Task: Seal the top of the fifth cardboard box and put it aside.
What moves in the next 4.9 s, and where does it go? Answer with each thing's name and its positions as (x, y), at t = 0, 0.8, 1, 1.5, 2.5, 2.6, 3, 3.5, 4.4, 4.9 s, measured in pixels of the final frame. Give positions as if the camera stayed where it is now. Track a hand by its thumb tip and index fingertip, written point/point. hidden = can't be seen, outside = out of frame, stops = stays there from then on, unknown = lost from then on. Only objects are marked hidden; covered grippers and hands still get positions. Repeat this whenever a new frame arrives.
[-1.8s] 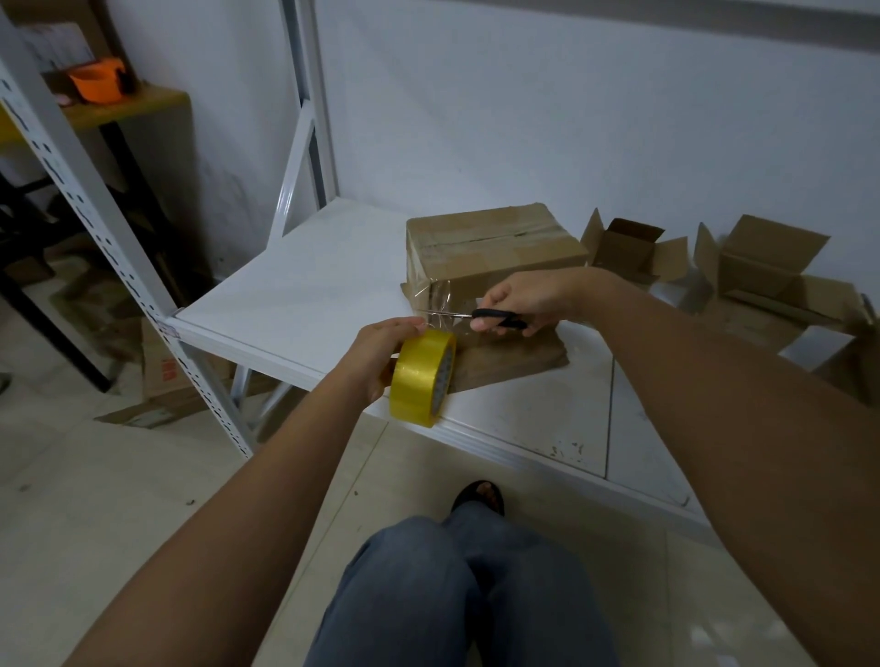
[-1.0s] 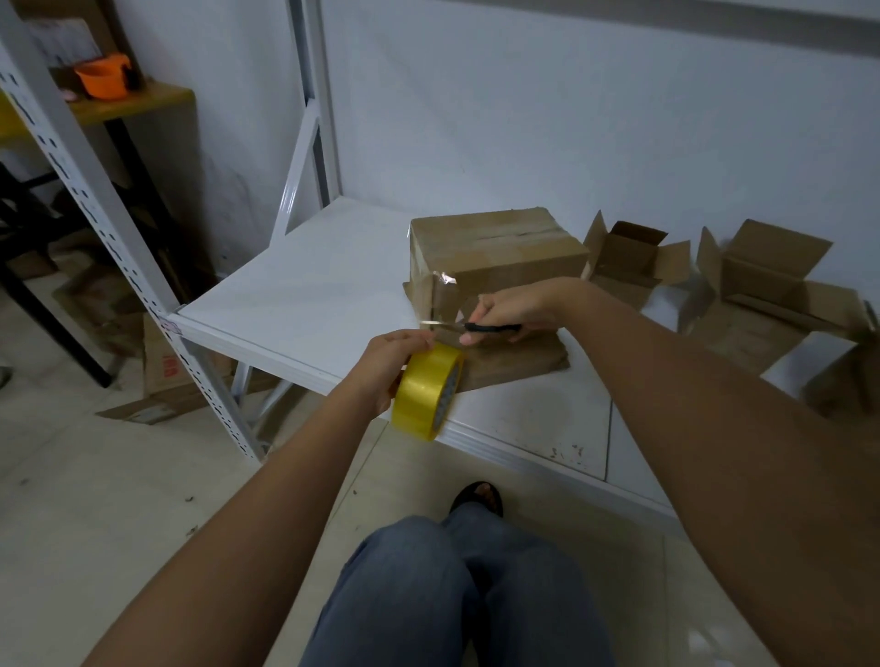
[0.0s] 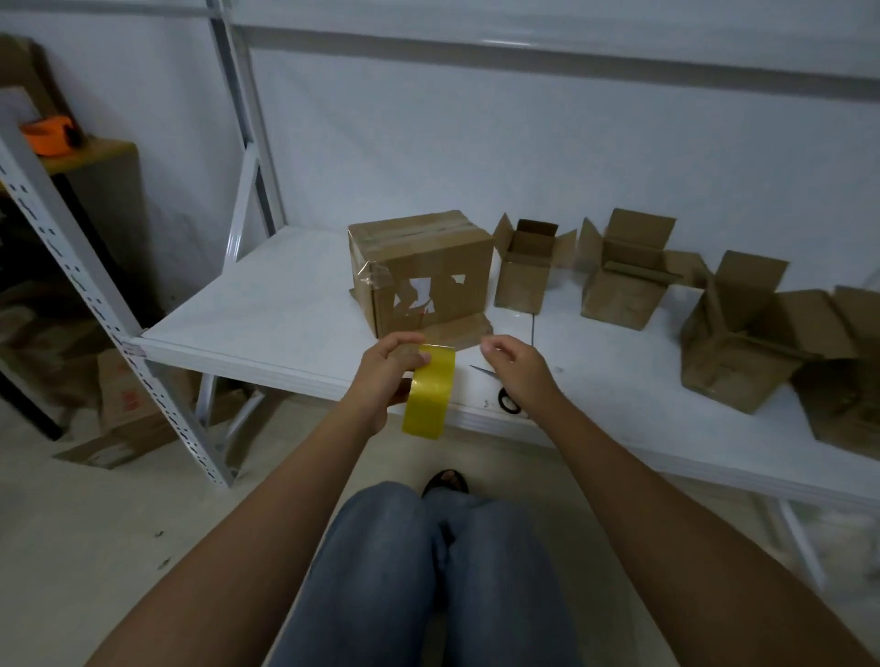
large taped cardboard box: (421, 275) (421, 275) (421, 275) (421, 275) (421, 275) (421, 275) (425, 283) (425, 290) (362, 288) (362, 290)
yellow tape roll: (429, 391) (468, 414) (467, 393) (484, 365) (531, 332) (513, 330) stops
left hand: (428, 356)/(430, 340) (469, 391)/(454, 348) (477, 381)/(449, 335) (483, 362)/(464, 326) (441, 368)/(440, 343) (424, 351)/(431, 331) (359, 242)/(360, 225) (386, 277)/(382, 253) (346, 286)/(353, 275) (350, 301)/(355, 273)
right hand: (485, 347)/(483, 341) (493, 353)/(485, 352) (488, 341)/(496, 344) (495, 368)/(501, 345) (494, 342)/(505, 321) (474, 317)/(480, 298) (401, 240)/(402, 225) (402, 258)/(397, 248) (368, 302)/(363, 273) (356, 319)/(366, 276)

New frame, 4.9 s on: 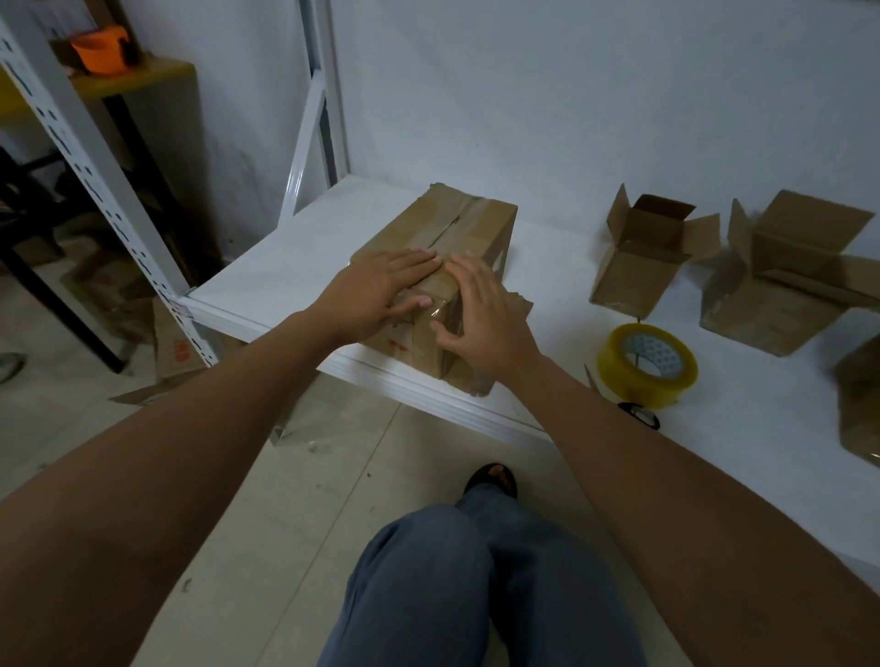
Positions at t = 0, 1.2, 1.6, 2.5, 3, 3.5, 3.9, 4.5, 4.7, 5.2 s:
large taped cardboard box: (437, 272) (440, 282) (443, 280) (439, 281) (417, 279) (427, 311) (433, 321) (474, 295) (486, 295) (491, 290)
left hand: (430, 297)/(436, 255) (438, 277)/(452, 273) (403, 261)/(416, 255) (422, 310)/(419, 276) (381, 280)/(398, 253) (390, 293)/(391, 247) (431, 327)/(425, 286) (495, 328)/(480, 291) (518, 335)/(492, 311) (539, 317)/(516, 272)
right hand: (431, 317)/(450, 262) (495, 261)/(474, 255) (498, 263)/(485, 243) (495, 264)/(476, 258) (420, 288)/(458, 273) (513, 292)/(504, 255) (469, 274)/(468, 253) (558, 361)/(558, 331) (624, 381)/(637, 349) (668, 361)/(655, 331)

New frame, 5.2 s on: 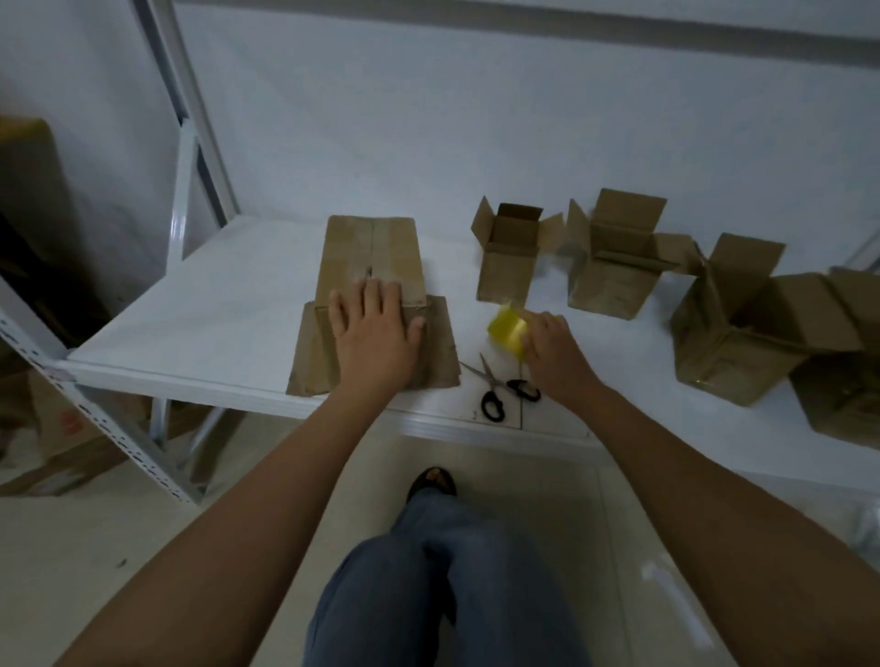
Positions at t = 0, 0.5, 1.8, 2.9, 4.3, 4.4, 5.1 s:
yellow tape roll: (514, 331) (449, 490) (433, 525) (383, 557) (441, 296) (438, 293) (425, 292)
left hand: (416, 317)/(390, 281) (437, 388)/(460, 394) (362, 427)/(374, 439) (311, 437)/(321, 443) (272, 291)/(285, 293) (274, 296)/(287, 298) (292, 301)/(312, 311)
right hand: (530, 336)/(520, 314) (438, 465)/(463, 410) (422, 499)/(436, 426) (379, 524)/(392, 444) (406, 304)/(406, 262) (401, 302)/(403, 263) (390, 294)/(397, 259)

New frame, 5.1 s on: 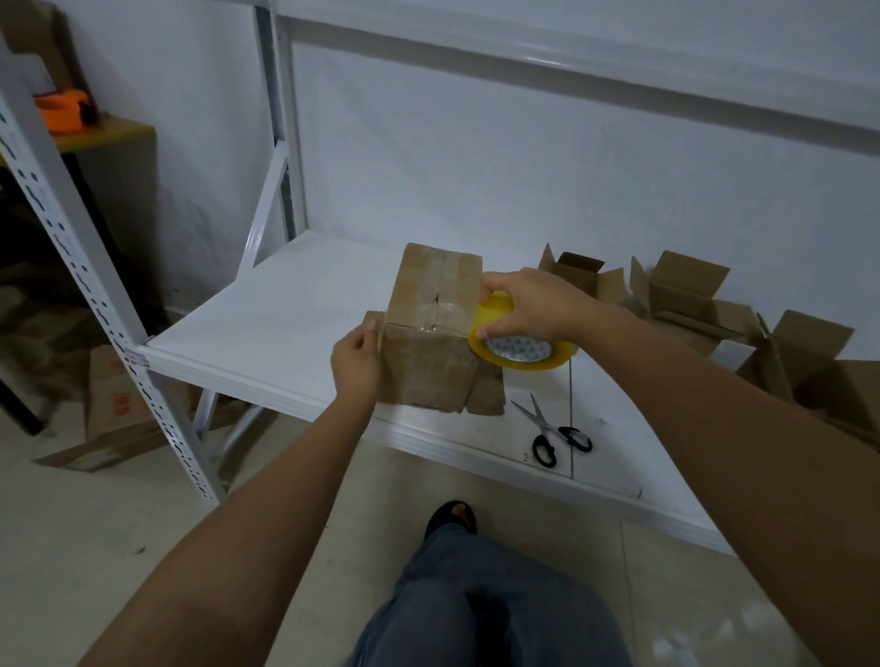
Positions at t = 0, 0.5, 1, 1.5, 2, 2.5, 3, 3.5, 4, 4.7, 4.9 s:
large taped cardboard box: (433, 326) (433, 326) (437, 319) (431, 315) (396, 309) (438, 327) (459, 324) (460, 321) (463, 319) stops
yellow tape roll: (521, 334) (519, 330) (546, 345) (499, 356) (447, 383) (431, 419) (420, 383) (418, 378) (420, 388) stops
left hand: (372, 322)/(386, 333) (449, 338)/(438, 303) (456, 359)/(434, 306) (464, 343)/(457, 310) (424, 327)/(426, 296) (422, 344)/(432, 327) (419, 308)/(435, 294) (418, 300)/(429, 284) (420, 323)/(430, 282) (469, 340)/(478, 302) (528, 406)/(541, 376)
right hand: (476, 329)/(482, 297) (479, 334)/(468, 291) (528, 358)/(513, 325) (483, 365)/(472, 330) (436, 381)/(431, 338) (418, 420)/(432, 380) (425, 369)/(419, 349) (413, 351)/(417, 347) (433, 363)/(426, 349) (485, 397)/(486, 387) (547, 430)/(552, 416)

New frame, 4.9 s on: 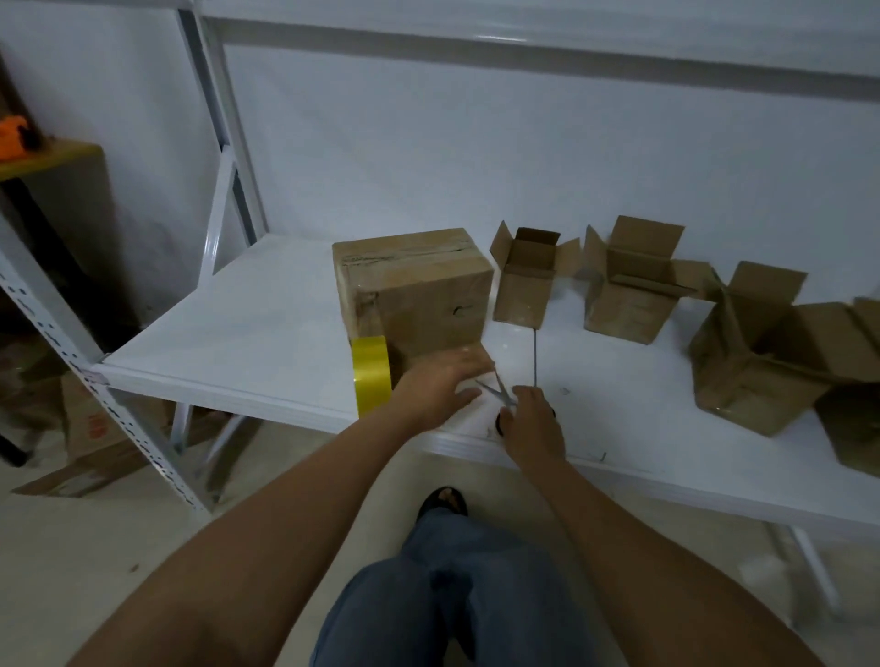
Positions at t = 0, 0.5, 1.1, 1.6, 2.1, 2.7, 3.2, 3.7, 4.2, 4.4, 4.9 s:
yellow tape roll: (371, 377) (371, 377) (375, 381) (375, 378) (359, 385) (357, 392) (354, 402) (371, 402) (443, 415) (450, 437) (420, 527)
black-handled scissors: (509, 403) (523, 422) (445, 355) (407, 330) (391, 328) (384, 330) (383, 342) (480, 390) (529, 417) (562, 422) (562, 422)
left hand: (479, 382)/(491, 352) (479, 438)/(476, 402) (355, 329)/(354, 321) (354, 346)/(358, 337) (343, 341)/(352, 337) (341, 341)/(349, 341) (345, 352)/(355, 351) (365, 363)/(378, 353) (434, 380)/(444, 371) (443, 397)/(453, 386) (420, 494)/(398, 408)
right hand: (506, 405)/(512, 392) (524, 431)/(535, 421) (435, 374)/(446, 352) (406, 346)/(408, 338) (390, 339)/(390, 338) (388, 344)/(387, 341) (374, 362)/(386, 359) (464, 409)/(483, 396) (520, 393)/(522, 387) (473, 389)/(470, 373) (445, 444)/(445, 451)

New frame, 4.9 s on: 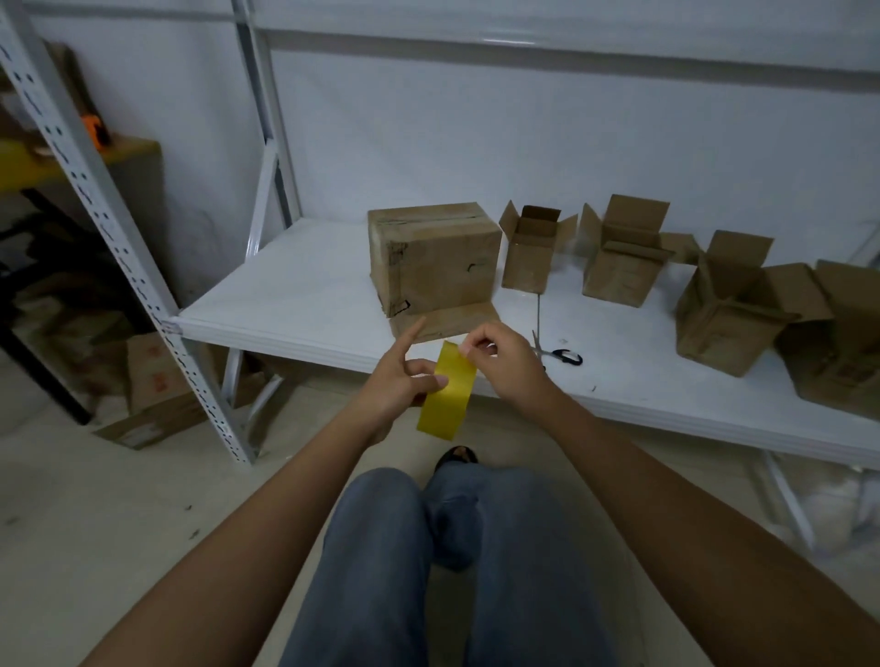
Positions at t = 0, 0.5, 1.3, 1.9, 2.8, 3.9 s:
large taped cardboard box: (433, 264) (433, 264) (433, 264) (433, 264) (436, 265) (388, 272)
yellow tape roll: (447, 391) (447, 358) (497, 317) (580, 309) (561, 300) (561, 300)
left hand: (445, 379)/(428, 321) (451, 344)/(425, 314) (481, 309)/(475, 294) (503, 349)/(485, 321) (385, 231)/(386, 222) (381, 272)/(377, 269)
right hand: (463, 347)/(463, 350) (468, 308)/(474, 316) (498, 339)/(501, 308) (573, 324)/(563, 301) (419, 225)/(422, 209) (389, 251)/(379, 245)

